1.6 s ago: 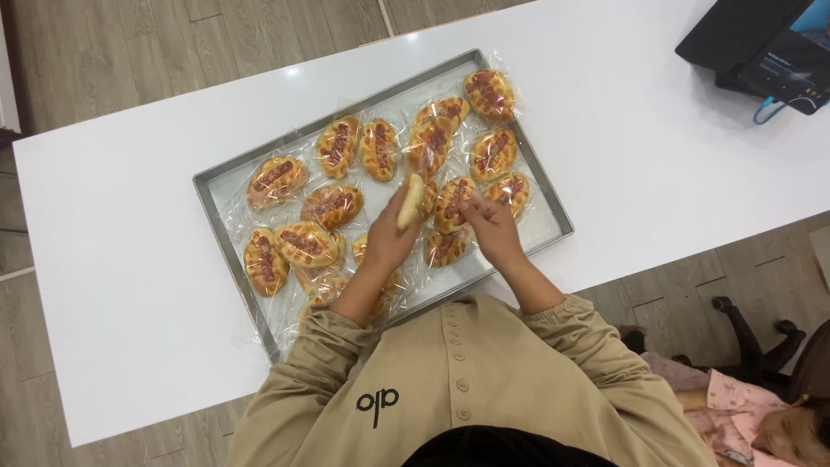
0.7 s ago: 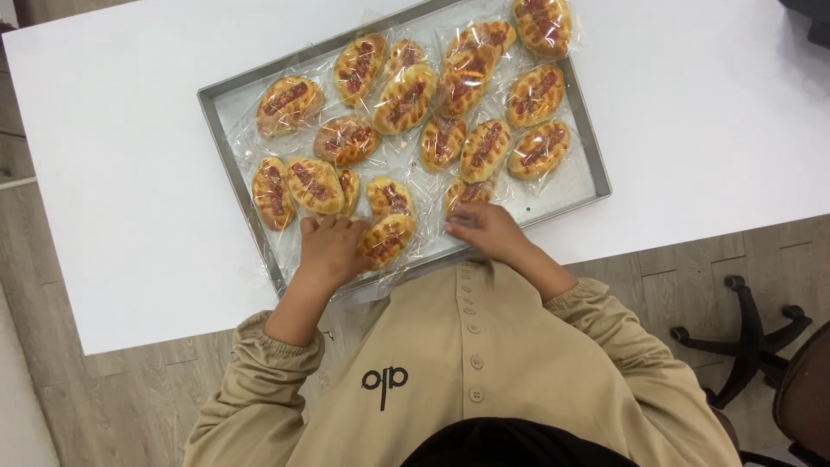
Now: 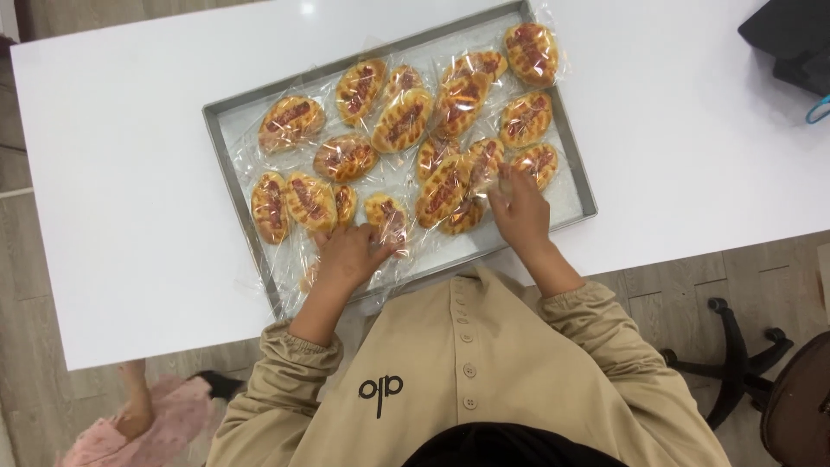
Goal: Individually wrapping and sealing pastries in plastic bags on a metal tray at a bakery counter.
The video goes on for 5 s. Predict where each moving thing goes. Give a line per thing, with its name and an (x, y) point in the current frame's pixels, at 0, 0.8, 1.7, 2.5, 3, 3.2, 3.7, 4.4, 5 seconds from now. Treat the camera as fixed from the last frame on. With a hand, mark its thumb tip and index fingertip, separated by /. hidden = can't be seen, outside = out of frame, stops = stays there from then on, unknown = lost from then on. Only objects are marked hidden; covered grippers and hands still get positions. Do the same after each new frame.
bagged oval sausage pastry: (442, 191) (408, 259) (438, 202) (443, 260) (428, 241) (429, 246) (418, 289) (413, 279) (438, 243)
left hand: (395, 246)/(373, 240) (423, 225)/(405, 182) (413, 184)/(416, 189) (434, 206)/(430, 199) (417, 184)/(419, 170) (414, 170)/(417, 149) (433, 194)/(434, 168) (425, 196)/(421, 202) (419, 226)/(402, 167)
right hand: (489, 192)/(498, 170) (432, 223)/(433, 210) (459, 216)/(454, 204) (450, 252)/(456, 249) (550, 193)/(571, 189) (531, 210)/(494, 211) (449, 178)/(441, 167) (678, 86)/(674, 96) (494, 199)/(486, 200)

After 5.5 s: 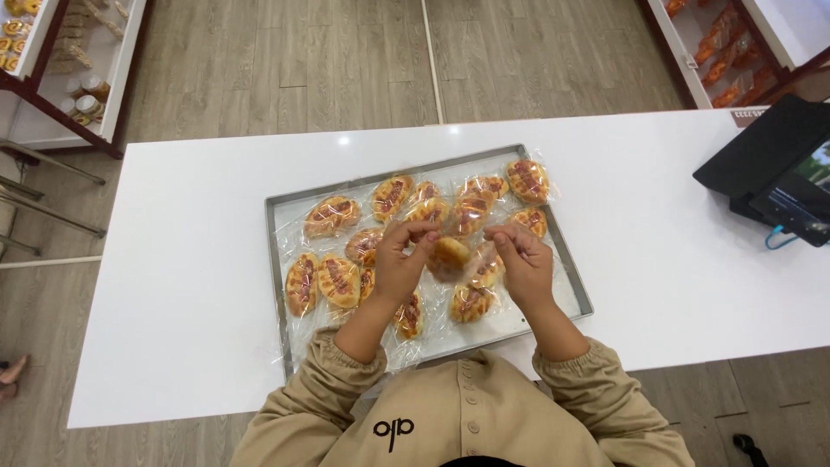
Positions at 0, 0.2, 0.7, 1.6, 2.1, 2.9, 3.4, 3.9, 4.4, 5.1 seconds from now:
bagged oval sausage pastry: (449, 256) (454, 223) (443, 265) (462, 239) (461, 251) (461, 251) hidden hidden hidden hidden
bagged oval sausage pastry: (392, 197) (392, 197) (392, 197) (392, 197) (392, 197) (409, 250) (426, 306) (472, 297) (466, 308) (451, 311)
left hand: (435, 234)/(435, 229) (430, 238)/(432, 241) (416, 293)/(416, 297) (425, 239)/(427, 237) (370, 218)/(370, 215) (450, 255)/(450, 247) (383, 253)/(392, 229) (417, 322)/(416, 285) (429, 289)/(425, 262) (429, 262)/(429, 232)
right hand: (495, 234)/(486, 234) (481, 243)/(478, 240) (457, 290)/(452, 300) (510, 260)/(497, 268) (492, 277)/(489, 286) (448, 285)/(465, 258) (458, 294)/(453, 289) (508, 259)/(515, 264) (520, 248)/(536, 244) (445, 250)/(445, 236)

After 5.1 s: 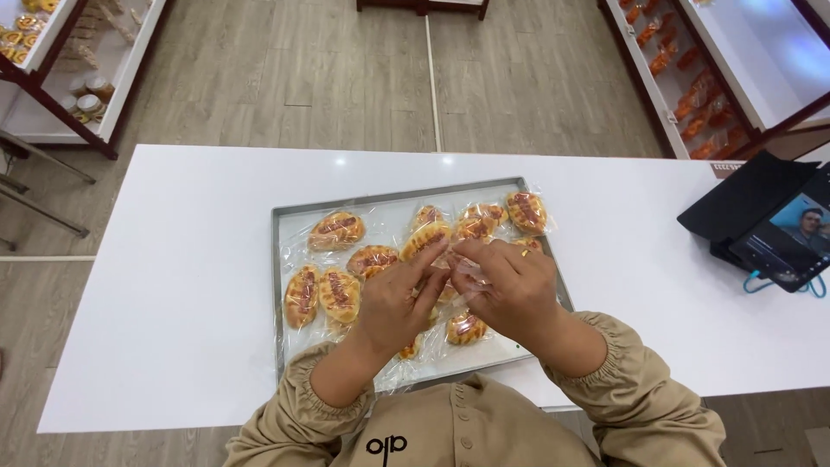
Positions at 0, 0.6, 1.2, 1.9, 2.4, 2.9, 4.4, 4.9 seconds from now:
bagged oval sausage pastry: (458, 329) (474, 317) (496, 309) (519, 301) (521, 281) (482, 256) (489, 286) (539, 317)
left hand: (440, 273)/(443, 244) (454, 286)/(452, 274) (476, 286)/(467, 281) (447, 288)/(453, 289) (450, 255)/(450, 249) (444, 279)/(447, 280) (472, 280)/(466, 299) (301, 246)/(291, 244)
right hand: (456, 262)/(458, 249) (557, 233)/(564, 236) (472, 286)/(478, 275) (519, 294)/(510, 285) (512, 259)/(509, 258) (489, 292)/(487, 292) (501, 291)/(504, 300) (554, 320)/(551, 321)

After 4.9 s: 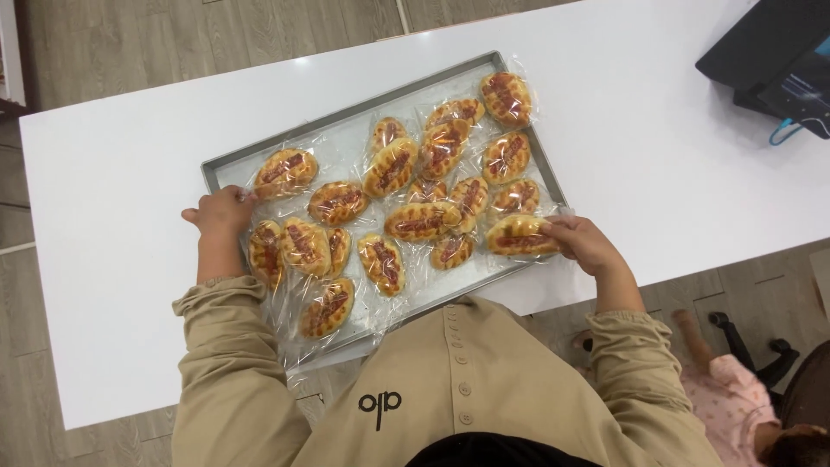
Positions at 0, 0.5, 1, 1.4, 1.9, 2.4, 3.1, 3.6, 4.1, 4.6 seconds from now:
bagged oval sausage pastry: (521, 236) (559, 254) stops
bagged oval sausage pastry: (285, 174) (322, 184) (428, 229) (412, 236) (405, 241) (443, 186) (451, 229) (463, 234) (467, 264) (465, 268)
bagged browned sausage pastry: (338, 202) (386, 236) (443, 275) (433, 279) (421, 284) (409, 289) stops
left hand: (252, 196)/(242, 194) (317, 160)/(310, 153) (417, 211)/(412, 204) (420, 219)/(425, 206) (384, 215)/(398, 182) (431, 200)/(406, 155) (451, 212)/(474, 213) (443, 203)/(456, 192) (469, 219)/(468, 216) (483, 232)/(470, 229)
right hand: (543, 227)/(541, 226) (468, 193)/(464, 179) (427, 233)/(425, 211) (416, 228)/(419, 217) (435, 215)/(444, 212) (464, 199)/(470, 199) (470, 225)/(479, 227) (559, 176)/(586, 147) (480, 220)/(476, 222) (473, 246)/(483, 241)

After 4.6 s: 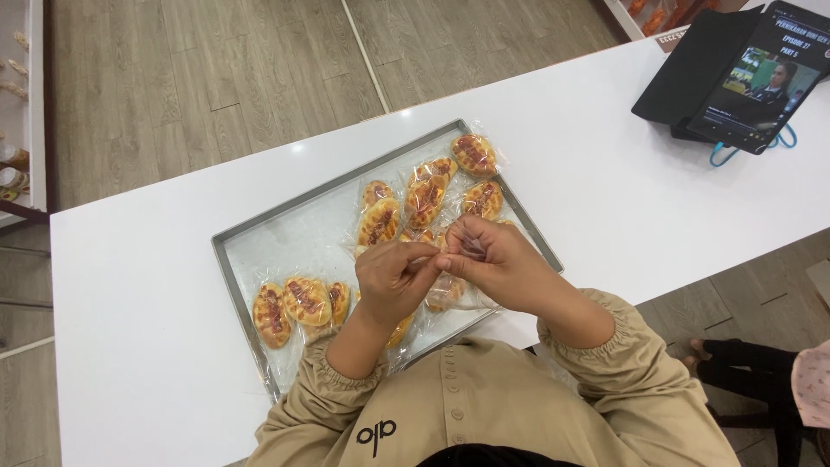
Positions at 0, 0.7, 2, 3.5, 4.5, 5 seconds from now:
bagged oval sausage pastry: (441, 291) (447, 296) (429, 277) (443, 240) (302, 229) (302, 229)
left hand: (448, 253)/(437, 252) (445, 267)/(433, 266) (398, 247)/(400, 244) (418, 245)/(414, 233) (354, 271)/(333, 251) (387, 327)/(372, 322)
right hand: (440, 265)/(449, 260) (445, 264)/(447, 268) (460, 275)/(461, 270) (465, 247)/(470, 259) (496, 249)/(489, 237) (420, 308)/(415, 292)

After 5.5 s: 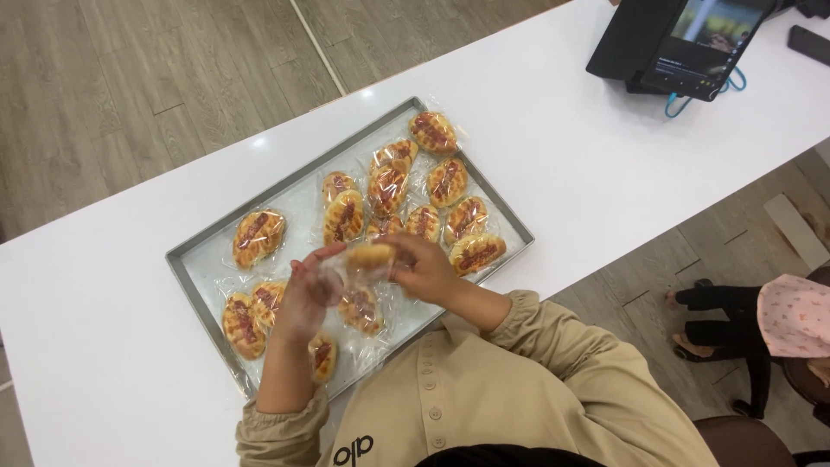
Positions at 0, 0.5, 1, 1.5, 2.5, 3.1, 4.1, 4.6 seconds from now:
bagged browned sausage pastry: (371, 257) (398, 258) (399, 246) (419, 278) (397, 281) (385, 283) (400, 229) (399, 227)
left hand: (287, 262)/(339, 247) (378, 229)/(367, 210) (356, 237)/(357, 233) (402, 243)/(400, 243) (348, 258)/(344, 265) (319, 282)/(319, 272) (379, 241)/(380, 245) (376, 238)/(376, 244)
right hand: (376, 273)/(374, 240) (408, 261)/(403, 242) (440, 237)/(427, 244) (410, 235)/(406, 237) (525, 164)/(517, 174) (418, 283)/(413, 278) (425, 238)/(426, 245) (428, 235)/(441, 236)

